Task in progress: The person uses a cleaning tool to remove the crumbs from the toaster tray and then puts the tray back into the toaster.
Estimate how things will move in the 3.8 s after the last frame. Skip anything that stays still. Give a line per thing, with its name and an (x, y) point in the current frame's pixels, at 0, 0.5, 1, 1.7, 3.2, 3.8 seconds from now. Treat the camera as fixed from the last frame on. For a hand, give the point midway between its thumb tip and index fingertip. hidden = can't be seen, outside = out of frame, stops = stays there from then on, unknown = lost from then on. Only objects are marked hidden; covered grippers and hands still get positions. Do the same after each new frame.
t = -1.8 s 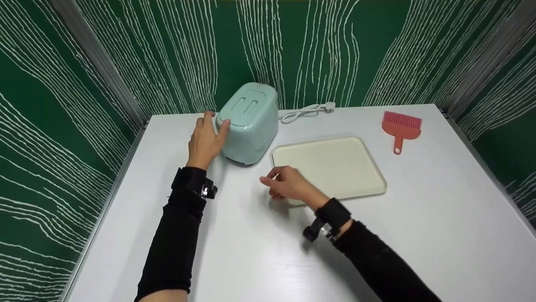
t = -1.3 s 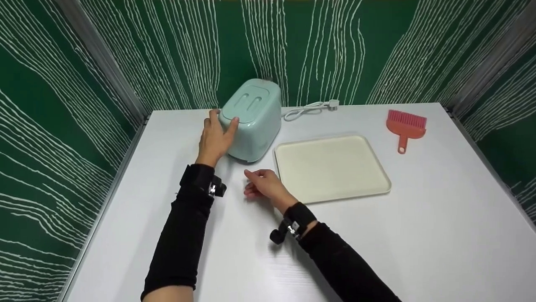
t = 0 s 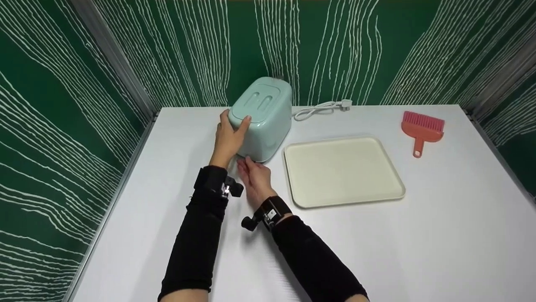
right hand: (256, 157) (256, 156) (255, 157) (253, 162) (251, 168) (255, 172)

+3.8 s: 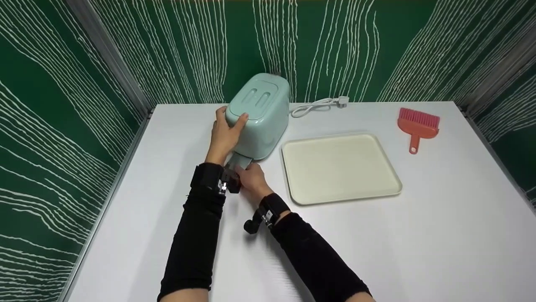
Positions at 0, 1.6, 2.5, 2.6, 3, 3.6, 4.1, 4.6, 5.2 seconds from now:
metal crumb tray: (239, 164) (238, 171) (235, 176) (235, 176) (235, 180) (235, 184) (251, 179) (275, 169) (305, 157)
left hand: (247, 108) (248, 109) (247, 109) (247, 109) (247, 109) (247, 109) (247, 109) (246, 110) (261, 116)
right hand: (253, 170) (246, 194) (237, 198) (238, 199) (241, 202) (243, 204) (264, 200) (283, 190) (312, 178)

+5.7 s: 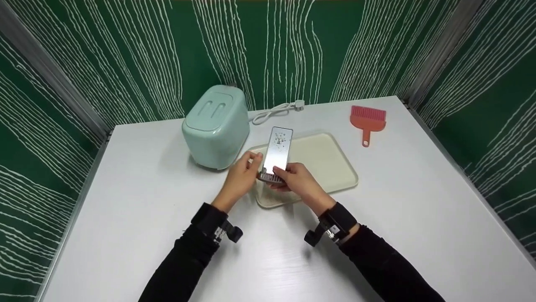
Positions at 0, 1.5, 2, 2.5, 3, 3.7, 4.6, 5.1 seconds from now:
metal crumb tray: (277, 154) (281, 154) (277, 157) (276, 160) (271, 161) stops
left hand: (272, 156) (287, 165) (283, 168) (281, 171) (277, 172) stops
right hand: (283, 170) (297, 161) (346, 136) (376, 138) (378, 139) (379, 147) (376, 147) (390, 141)

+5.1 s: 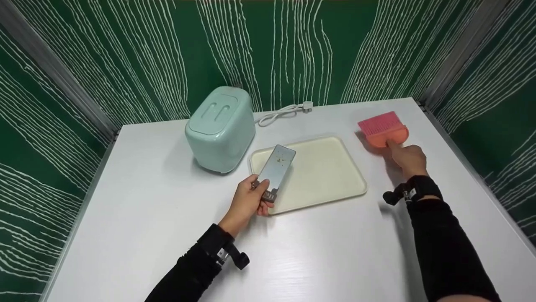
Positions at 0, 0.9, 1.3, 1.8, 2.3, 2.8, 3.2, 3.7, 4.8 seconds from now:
metal crumb tray: (276, 170) (277, 169) (275, 173) (272, 186) (271, 187) (271, 189) (272, 188) (274, 180) (280, 174)
orange hand brush with pink bristles: (384, 133) (339, 130) (308, 148) (296, 161) (295, 164) (294, 167) (295, 167) (299, 164) (308, 158)
right hand: (404, 146) (368, 144) (342, 157) (329, 167) (326, 171) (325, 173) (326, 172) (329, 171) (337, 167)

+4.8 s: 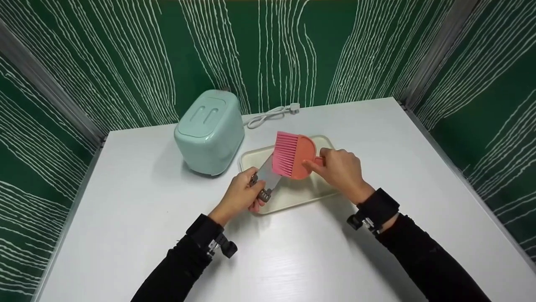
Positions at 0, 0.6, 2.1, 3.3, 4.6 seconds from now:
orange hand brush with pink bristles: (296, 156) (298, 155) (304, 156) (311, 154) (310, 161)
right hand: (324, 164) (326, 163) (332, 164) (339, 160) (342, 169)

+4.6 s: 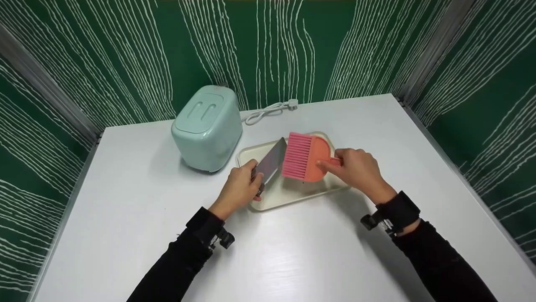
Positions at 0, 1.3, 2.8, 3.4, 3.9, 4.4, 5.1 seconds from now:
orange hand brush with pink bristles: (308, 158) (295, 191) (310, 174) (309, 173) (312, 172) (313, 173) (296, 187)
right hand: (340, 166) (329, 191) (341, 179) (341, 178) (342, 178) (343, 179) (329, 189)

